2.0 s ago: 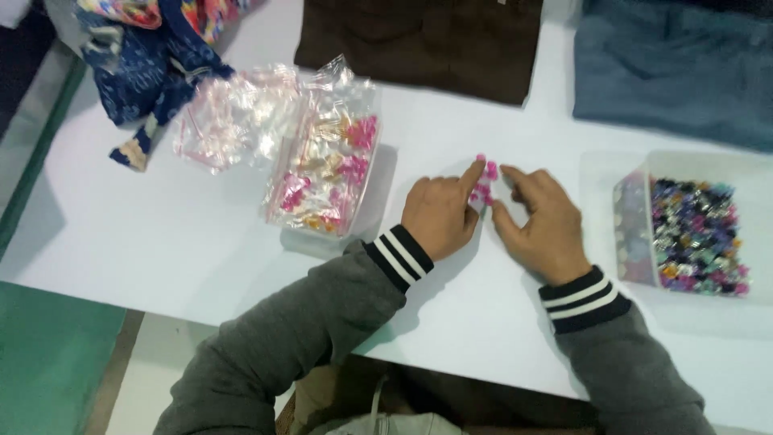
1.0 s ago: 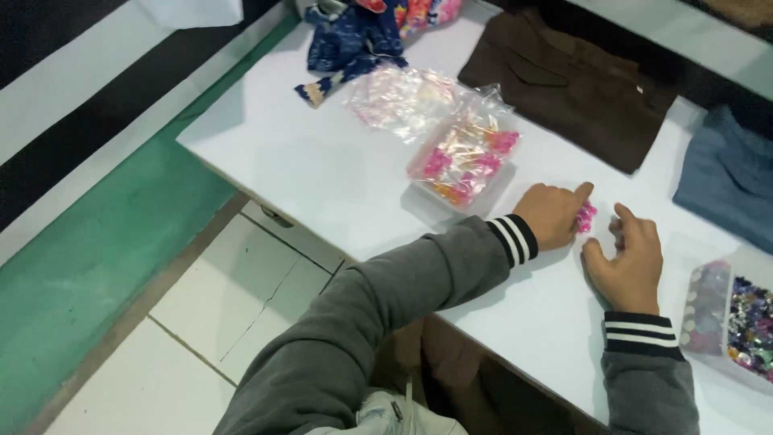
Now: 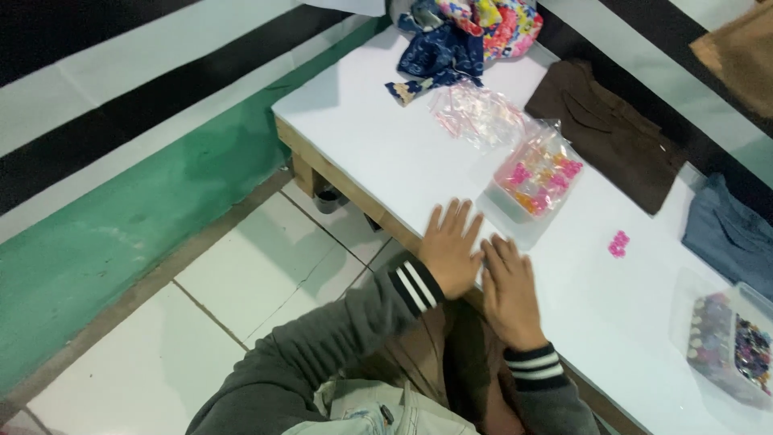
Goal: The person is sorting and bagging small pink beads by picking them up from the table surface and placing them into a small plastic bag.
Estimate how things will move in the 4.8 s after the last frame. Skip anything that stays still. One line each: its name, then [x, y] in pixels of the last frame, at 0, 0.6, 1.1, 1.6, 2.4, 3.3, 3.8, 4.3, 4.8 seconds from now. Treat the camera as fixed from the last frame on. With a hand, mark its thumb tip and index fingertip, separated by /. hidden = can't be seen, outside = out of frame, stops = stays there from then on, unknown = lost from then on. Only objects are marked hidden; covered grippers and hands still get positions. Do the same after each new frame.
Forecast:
small clear zip bag: hidden hidden hidden [490, 200] [706, 193] [684, 215] [684, 208] stops
left hand: [482, 252]/[479, 217] [436, 148]/[439, 125] [442, 145]/[442, 118] [479, 220]/[497, 184] [682, 201]/[695, 184] [659, 230]/[670, 226] [670, 231]/[672, 231] [669, 231]/[678, 229] [673, 217]/[683, 215]
right hand: [485, 272]/[483, 242] [456, 146]/[481, 112] [457, 140]/[455, 135] [493, 204]/[493, 195] [712, 215]/[705, 221] [687, 228]/[675, 221] [686, 229]/[680, 221] [676, 227]/[678, 221] [677, 231]/[673, 224]

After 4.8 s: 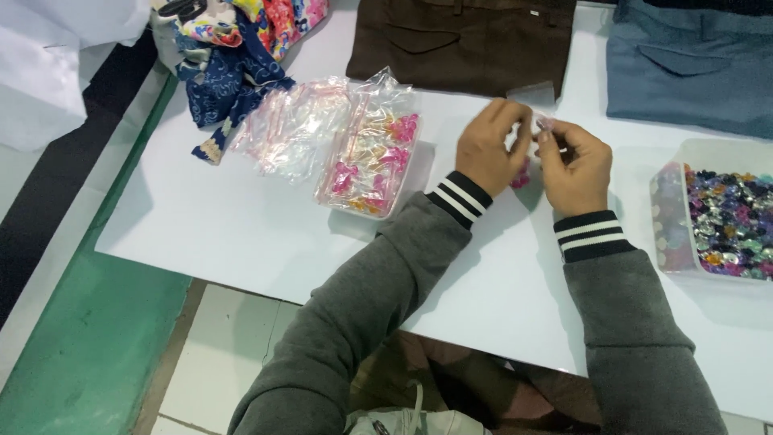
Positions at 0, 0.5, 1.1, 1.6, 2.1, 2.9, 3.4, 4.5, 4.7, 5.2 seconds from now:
small clear zip bag: [531, 106] [497, 99] [501, 116] [510, 123] [513, 134] [526, 143] [527, 131] [537, 148] [538, 138] [511, 115]
left hand: [526, 124]/[531, 118] [491, 127]/[499, 118] [498, 141]/[501, 138] [510, 148]/[513, 142] [517, 148]/[519, 144] [519, 153]/[522, 144] [515, 141]/[518, 132] [549, 168]/[556, 120] [545, 158]/[548, 114] [534, 130]/[518, 88]
right hand: [547, 133]/[539, 128] [509, 170]/[516, 154] [518, 168]/[517, 160] [532, 153]/[526, 147] [533, 150]/[533, 146] [536, 145]/[537, 152] [536, 154]/[533, 158] [554, 140]/[551, 135] [563, 128]/[552, 133] [514, 183]/[509, 177]

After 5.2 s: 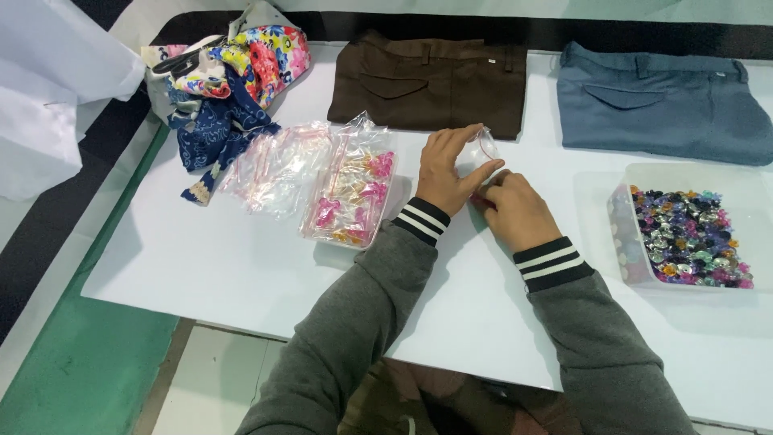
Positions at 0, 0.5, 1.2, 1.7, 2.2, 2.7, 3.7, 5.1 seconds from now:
small clear zip bag: [477, 149] [478, 151] [495, 165] [458, 142] [474, 150] [495, 165] [481, 158] [504, 174]
bunch of small pink beads: [498, 206] [498, 206] [500, 162] [452, 162] [460, 168] [487, 173] [469, 176] [491, 181]
left hand: [499, 161]/[482, 125] [499, 163]/[483, 128] [515, 179]/[505, 143] [482, 139]/[458, 114] [498, 154]/[477, 124] [518, 174]/[504, 138] [506, 164]/[484, 134] [524, 184]/[512, 148]
right hand: [487, 209]/[483, 204] [495, 196]/[489, 187] [522, 153]/[514, 147] [469, 216]/[466, 215] [512, 163]/[508, 156] [517, 153]/[514, 147] [513, 207]/[506, 204] [528, 162]/[531, 155]

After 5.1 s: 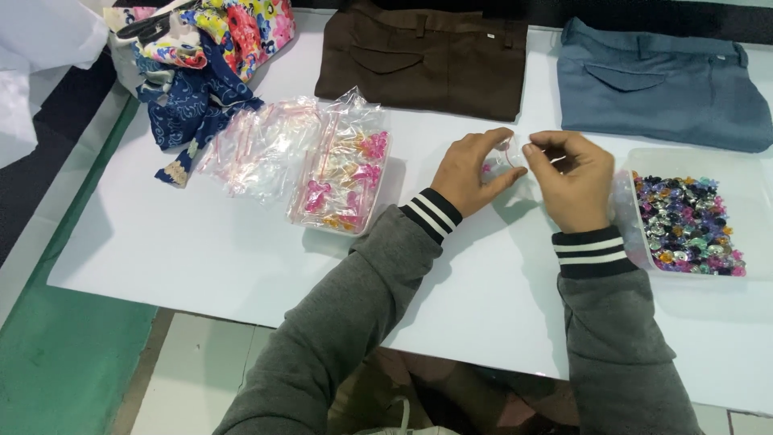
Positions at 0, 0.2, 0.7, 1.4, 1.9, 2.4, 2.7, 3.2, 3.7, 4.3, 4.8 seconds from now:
small clear zip bag: [501, 158] [499, 159] [506, 169] [503, 173] [511, 211] [498, 258] [492, 264] [472, 251] [345, 150] [352, 159] [349, 170]
bunch of small pink beads: [488, 166] [485, 165] hidden hidden hidden [478, 258] [466, 256] [456, 246] [340, 146] [333, 158] [330, 161]
left hand: [522, 169]/[510, 131] [519, 169]/[508, 132] [500, 166]/[506, 160] [489, 184]/[505, 156] [494, 218]/[496, 211] [483, 281]/[481, 263] [469, 288]/[466, 263] [430, 274]/[427, 244] [305, 147]/[294, 125] [320, 159]/[301, 133] [474, 272]/[483, 229]
right hand: [527, 146]/[531, 138] [530, 144]/[525, 137] [513, 177]/[503, 158] [513, 186]/[513, 182] [511, 224]/[513, 219] [505, 278]/[496, 281] [509, 282]/[498, 291] [480, 278]/[499, 252] [357, 160]/[350, 152] [356, 170]/[365, 139] [476, 181]/[496, 159]

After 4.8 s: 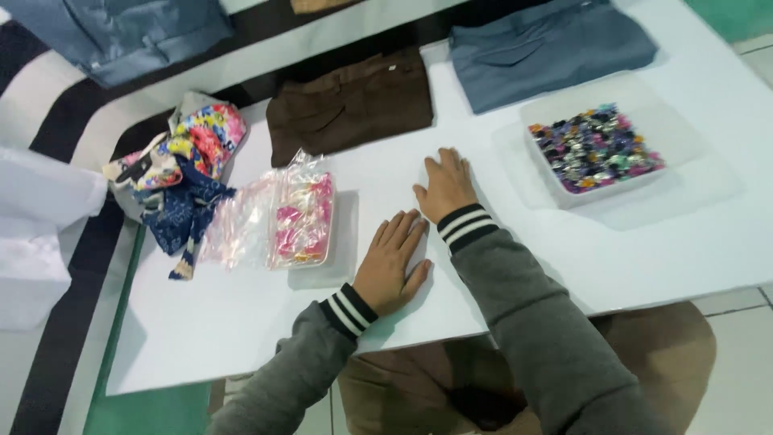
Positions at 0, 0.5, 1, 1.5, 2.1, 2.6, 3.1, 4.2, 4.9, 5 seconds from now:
single pink bead: hidden hidden hidden hidden hidden [536, 123] [531, 141] [533, 128] [465, 153] [457, 156]
left hand: [428, 261]/[426, 223] [491, 195]/[504, 148] [508, 186]/[529, 143] [514, 178]/[538, 130] [519, 181]/[544, 127] [512, 145]/[517, 126] [530, 144]/[531, 141] [530, 133]/[534, 123] [432, 177]/[433, 172] [421, 179]/[422, 175]
right hand: [417, 186]/[428, 163] [498, 260]/[501, 232] [627, 168]/[624, 160] [569, 113]/[599, 136] [596, 116]/[585, 123] [538, 130]/[534, 82] [581, 128]/[586, 106] [576, 100]/[582, 103] [458, 180]/[470, 176] [453, 172]/[464, 170]

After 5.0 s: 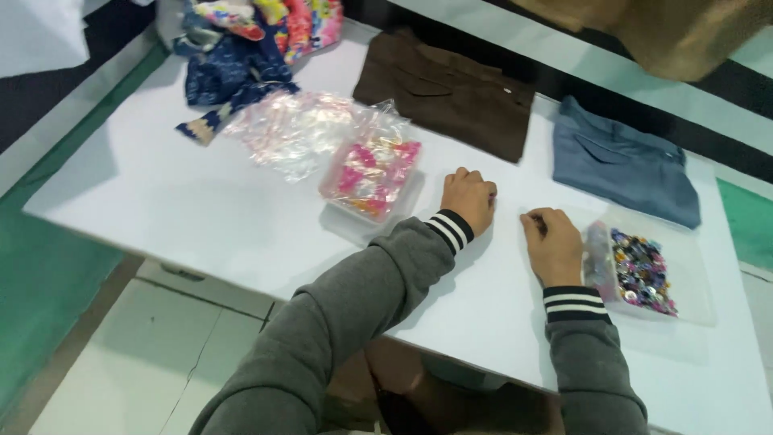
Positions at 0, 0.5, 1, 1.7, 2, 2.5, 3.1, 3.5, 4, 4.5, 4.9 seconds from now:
single pink bead: [538, 206] [495, 194] [497, 194] stops
left hand: [488, 202]/[490, 199] [491, 205]/[491, 191] [494, 204]/[512, 188] [639, 239]/[663, 242] [614, 249]/[617, 254] [627, 245]/[636, 248] [635, 243]/[654, 241] [671, 226]/[700, 215] [636, 235]/[641, 242] [628, 235]/[639, 244] [625, 238]/[637, 248]
right hand: [525, 216]/[531, 219] [500, 200]/[498, 187] [526, 195]/[530, 184] [645, 264]/[633, 252] [685, 256]/[664, 248] [668, 260]/[655, 245] [670, 255]/[659, 238] [685, 244]/[710, 201] [634, 270]/[647, 277] [640, 284]/[644, 281] [679, 262]/[660, 254]

